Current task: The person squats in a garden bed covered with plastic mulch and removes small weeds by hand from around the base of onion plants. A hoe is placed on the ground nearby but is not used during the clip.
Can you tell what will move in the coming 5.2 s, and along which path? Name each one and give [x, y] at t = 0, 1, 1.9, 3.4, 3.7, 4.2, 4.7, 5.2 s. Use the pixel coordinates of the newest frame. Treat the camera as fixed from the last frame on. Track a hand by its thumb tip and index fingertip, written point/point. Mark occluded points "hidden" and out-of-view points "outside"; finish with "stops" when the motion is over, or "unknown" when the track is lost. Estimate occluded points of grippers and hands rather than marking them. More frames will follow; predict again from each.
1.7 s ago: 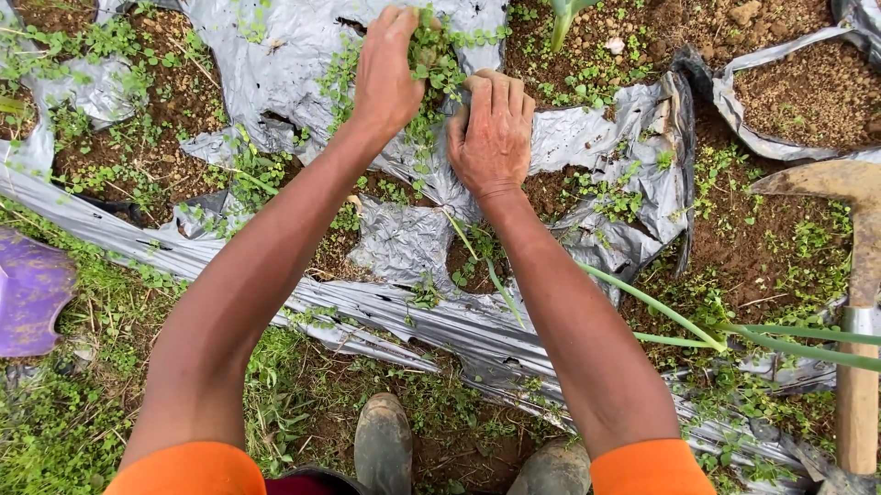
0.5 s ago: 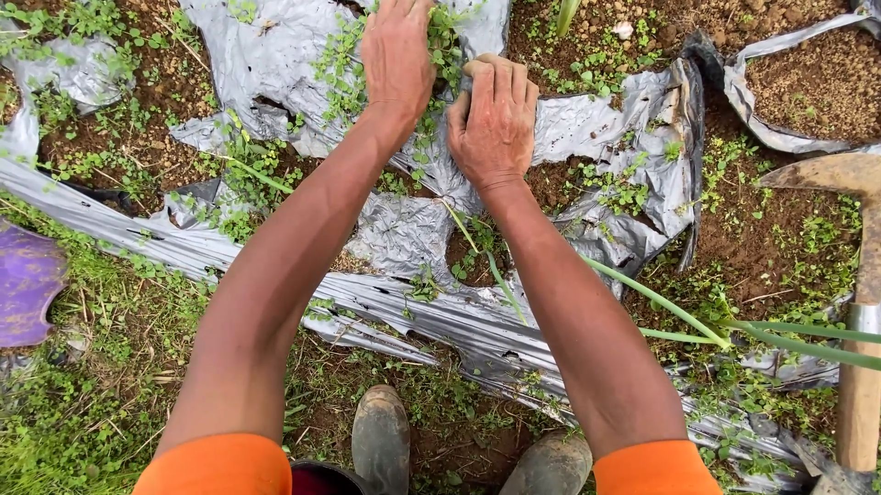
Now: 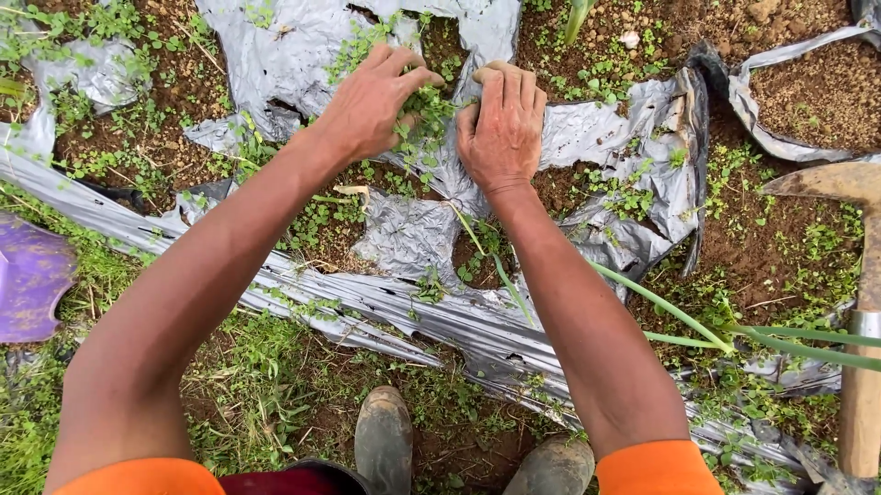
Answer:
bunch of small leafy green weeds: [427, 107] [431, 103] [435, 96] [443, 95] [431, 65] [375, 70] [366, 64] [329, 42]
left hand: [414, 118]/[435, 73] [394, 101]/[435, 76] [414, 101]/[431, 81] [439, 107]/[449, 76] [391, 100]/[428, 49] [342, 85]/[362, 61] [337, 88]/[349, 58] [321, 92]/[329, 28]
right hand: [475, 104]/[480, 82] [474, 97]/[479, 82] [479, 99]/[478, 83] [485, 100]/[482, 82] [482, 94]/[482, 79] [450, 119]/[448, 81] [452, 116]/[454, 86] [446, 112]/[458, 80]

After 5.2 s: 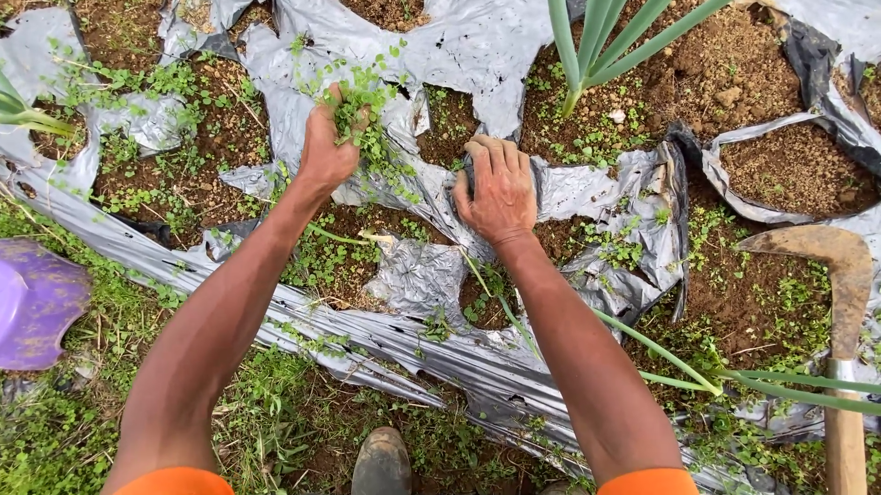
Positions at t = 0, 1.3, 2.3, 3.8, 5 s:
bunch of small leafy green weeds: [361, 110] [386, 183] [333, 59] [570, 373] [504, 296]
left hand: [351, 150]/[362, 99] [362, 178]/[385, 168] [375, 69]/[331, 54] [587, 419]/[570, 338] [459, 327]/[439, 260]
right hand: [459, 171]/[470, 145] [466, 172]/[468, 148] [460, 195]/[461, 162] [599, 375]/[595, 354] [542, 281]/[524, 270]

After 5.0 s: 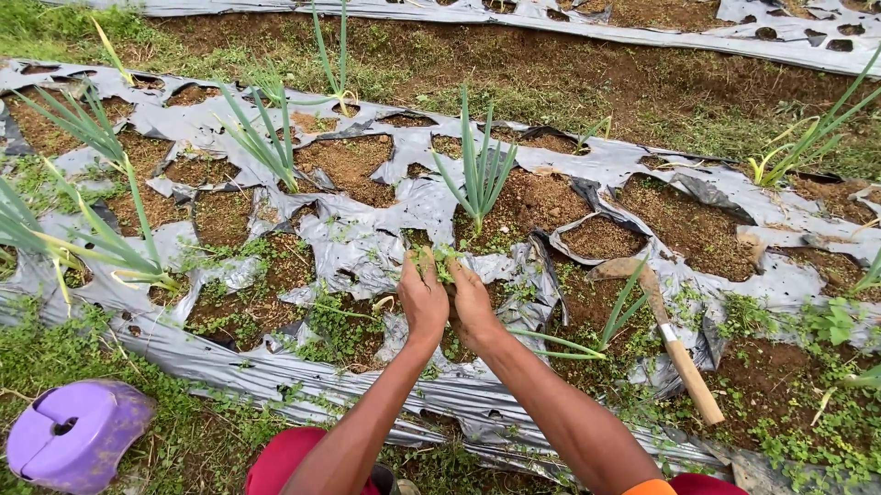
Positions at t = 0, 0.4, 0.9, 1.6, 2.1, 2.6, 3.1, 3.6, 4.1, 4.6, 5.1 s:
bunch of small leafy green weeds: [443, 267] [416, 269] [488, 308] [492, 316] [486, 321] [486, 321] [491, 327] [488, 321] [493, 325] [487, 321] [483, 322]
left hand: [424, 256]/[416, 255] [414, 260]/[405, 270] [492, 310]/[479, 299] [493, 320]/[485, 310] [489, 319]/[487, 318] [487, 307]/[485, 306] [506, 335]/[503, 332] [486, 340]/[484, 308] [493, 333]/[495, 312] [498, 323]/[488, 306] [491, 319]/[484, 311]
right hand: [456, 258]/[455, 272] [471, 250]/[458, 246] [492, 333]/[492, 313] [499, 333]/[499, 310] [495, 330]/[498, 329] [501, 303]/[491, 311] [551, 288]/[555, 284] [485, 318]/[495, 306] [502, 327]/[504, 315] [502, 325]/[502, 322] [498, 333]/[500, 326]

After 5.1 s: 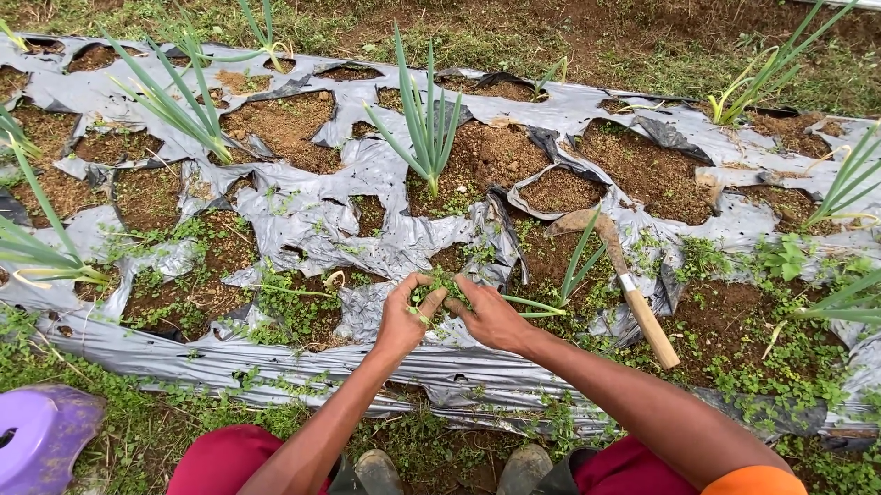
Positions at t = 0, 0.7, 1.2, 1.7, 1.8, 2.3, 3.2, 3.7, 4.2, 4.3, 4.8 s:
bunch of small leafy green weeds: [435, 293] [427, 296] [427, 292] [357, 264] [404, 278] [438, 299] [444, 290] [468, 279] [446, 294] [449, 290] [459, 294]
left hand: [443, 289]/[436, 281] [435, 275]/[428, 281] [427, 287]/[425, 279] [375, 257]/[367, 263] [412, 274]/[402, 272] [443, 293]/[442, 301] [426, 268]/[437, 291] [428, 279]/[435, 310] [455, 322]/[451, 344] [458, 318]/[454, 341] [450, 300]/[450, 307]
right hand: [451, 303]/[454, 295] [453, 306]/[448, 293] [449, 306]/[445, 305] [457, 309]/[456, 293] [453, 309]/[448, 280] [454, 323]/[452, 308] [457, 285]/[454, 285] [480, 274]/[483, 268] [451, 301]/[452, 292] [453, 296]/[454, 287] [466, 302]/[457, 286]

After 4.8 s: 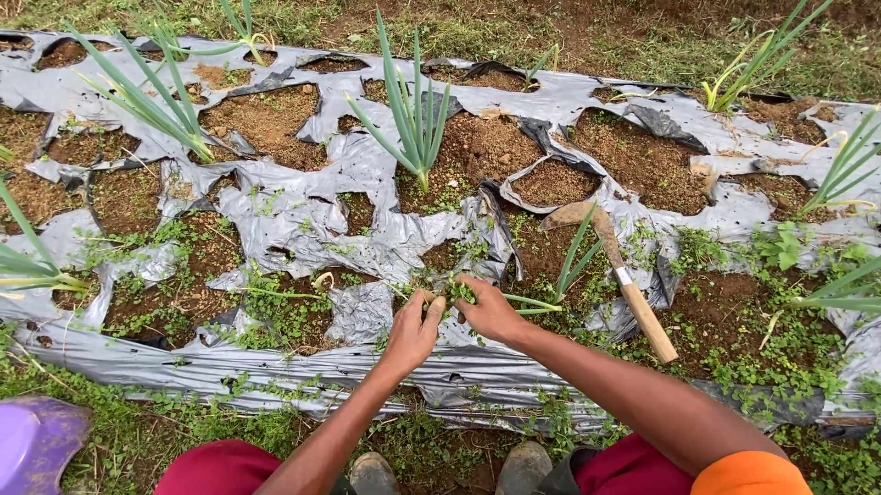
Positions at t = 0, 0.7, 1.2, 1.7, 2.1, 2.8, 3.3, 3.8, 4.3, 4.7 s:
bunch of small leafy green weeds: [452, 293] [447, 300] [433, 294] [435, 292] [436, 289] [451, 343] [439, 408] stops
left hand: [443, 301]/[443, 308] [464, 325]/[441, 283] [440, 316]/[426, 294] [438, 304]/[422, 287] [439, 300]/[426, 288] [444, 360]/[441, 331] [414, 364]/[409, 332] [452, 334]/[403, 313] [429, 317]/[372, 293] [452, 310]/[384, 295]
right hand: [459, 302]/[449, 286] [461, 311]/[463, 278] [445, 297]/[461, 277] [455, 292]/[452, 279] [456, 290]/[451, 277] [454, 342]/[450, 323] [487, 273]/[484, 266] [468, 252]/[472, 252] [462, 252]/[468, 248] [474, 228]/[478, 232]

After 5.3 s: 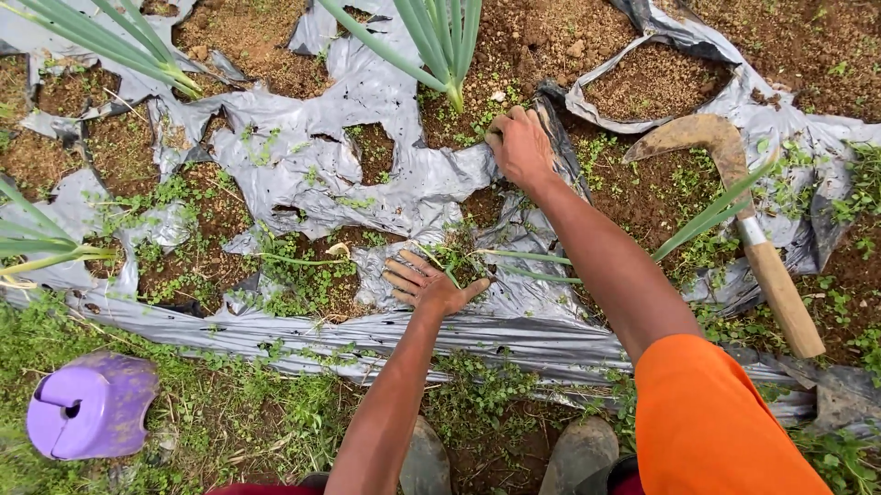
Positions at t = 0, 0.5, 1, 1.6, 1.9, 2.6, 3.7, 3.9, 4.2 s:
right hand: [493, 133]/[491, 131] [467, 137]/[475, 139] [455, 140]/[461, 137] [517, 102]/[515, 109] [498, 111]/[501, 115] [498, 107]/[501, 97] [499, 99]/[496, 98] [471, 121]/[467, 121] [460, 232]/[447, 223]

